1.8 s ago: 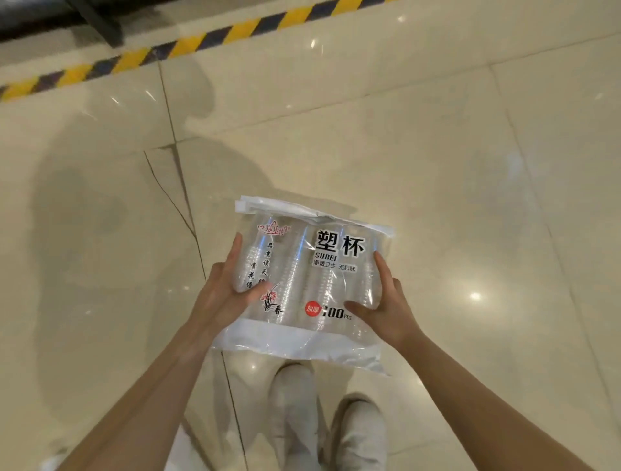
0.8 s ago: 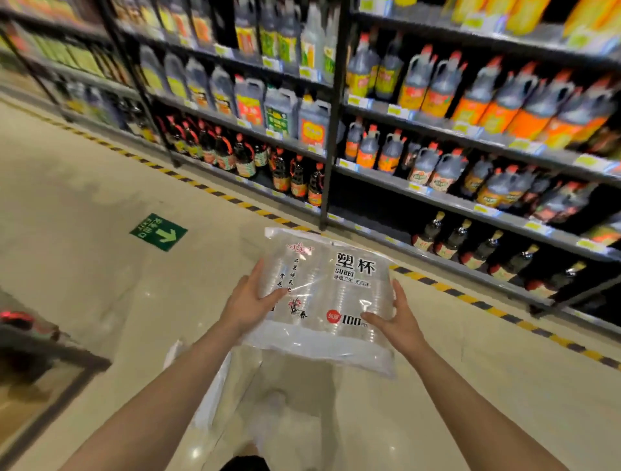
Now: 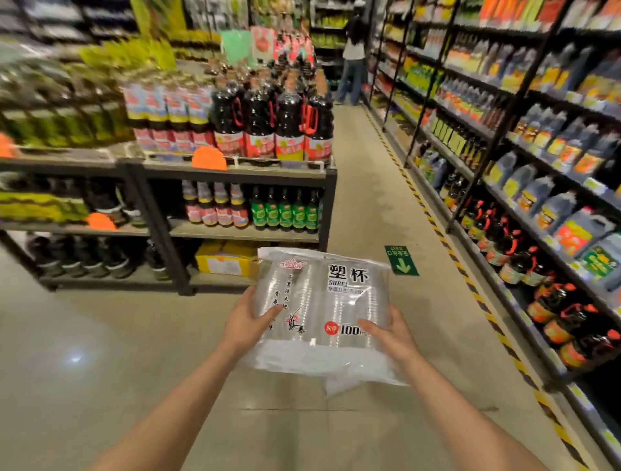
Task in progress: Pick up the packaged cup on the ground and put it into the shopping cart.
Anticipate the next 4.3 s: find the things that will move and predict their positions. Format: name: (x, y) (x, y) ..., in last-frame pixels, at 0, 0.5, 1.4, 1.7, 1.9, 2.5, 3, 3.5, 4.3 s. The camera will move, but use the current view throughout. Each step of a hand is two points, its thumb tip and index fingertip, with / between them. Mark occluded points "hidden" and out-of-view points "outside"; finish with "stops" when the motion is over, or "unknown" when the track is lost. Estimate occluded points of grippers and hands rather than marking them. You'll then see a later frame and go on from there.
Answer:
clear pack of plastic cups: (323, 314) outside outside outside outside outside outside outside outside
left hand: (281, 305)/(253, 285) outside outside outside outside outside outside outside outside
right hand: (356, 325)/(372, 306) (33, 386)/(86, 327) outside outside outside outside outside outside outside

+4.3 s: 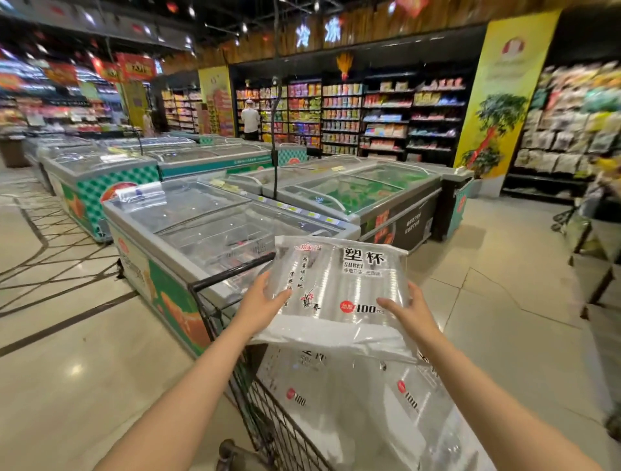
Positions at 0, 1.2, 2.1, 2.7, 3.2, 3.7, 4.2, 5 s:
left hand: (291, 290)/(271, 268) (321, 250)/(330, 238) unknown
right hand: (376, 301)/(398, 279) (364, 261)/(392, 247) unknown

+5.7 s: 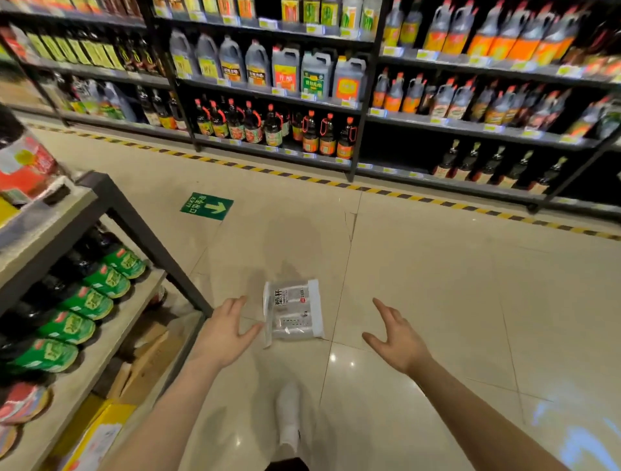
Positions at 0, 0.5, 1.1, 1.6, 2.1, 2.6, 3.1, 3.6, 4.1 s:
clear pack of plastic cups: (293, 311) (293, 311) (294, 308) (275, 263) (211, 239) outside hidden hidden hidden
left hand: (261, 320)/(245, 294) (272, 296)/(262, 286) (286, 317)/(273, 309) (257, 276)/(241, 263) (171, 261)/(142, 225) outside unknown
right hand: (365, 332)/(376, 297) (312, 301)/(322, 284) (305, 315)/(315, 299) (294, 273)/(303, 245) (244, 242)/(244, 203) outside unknown

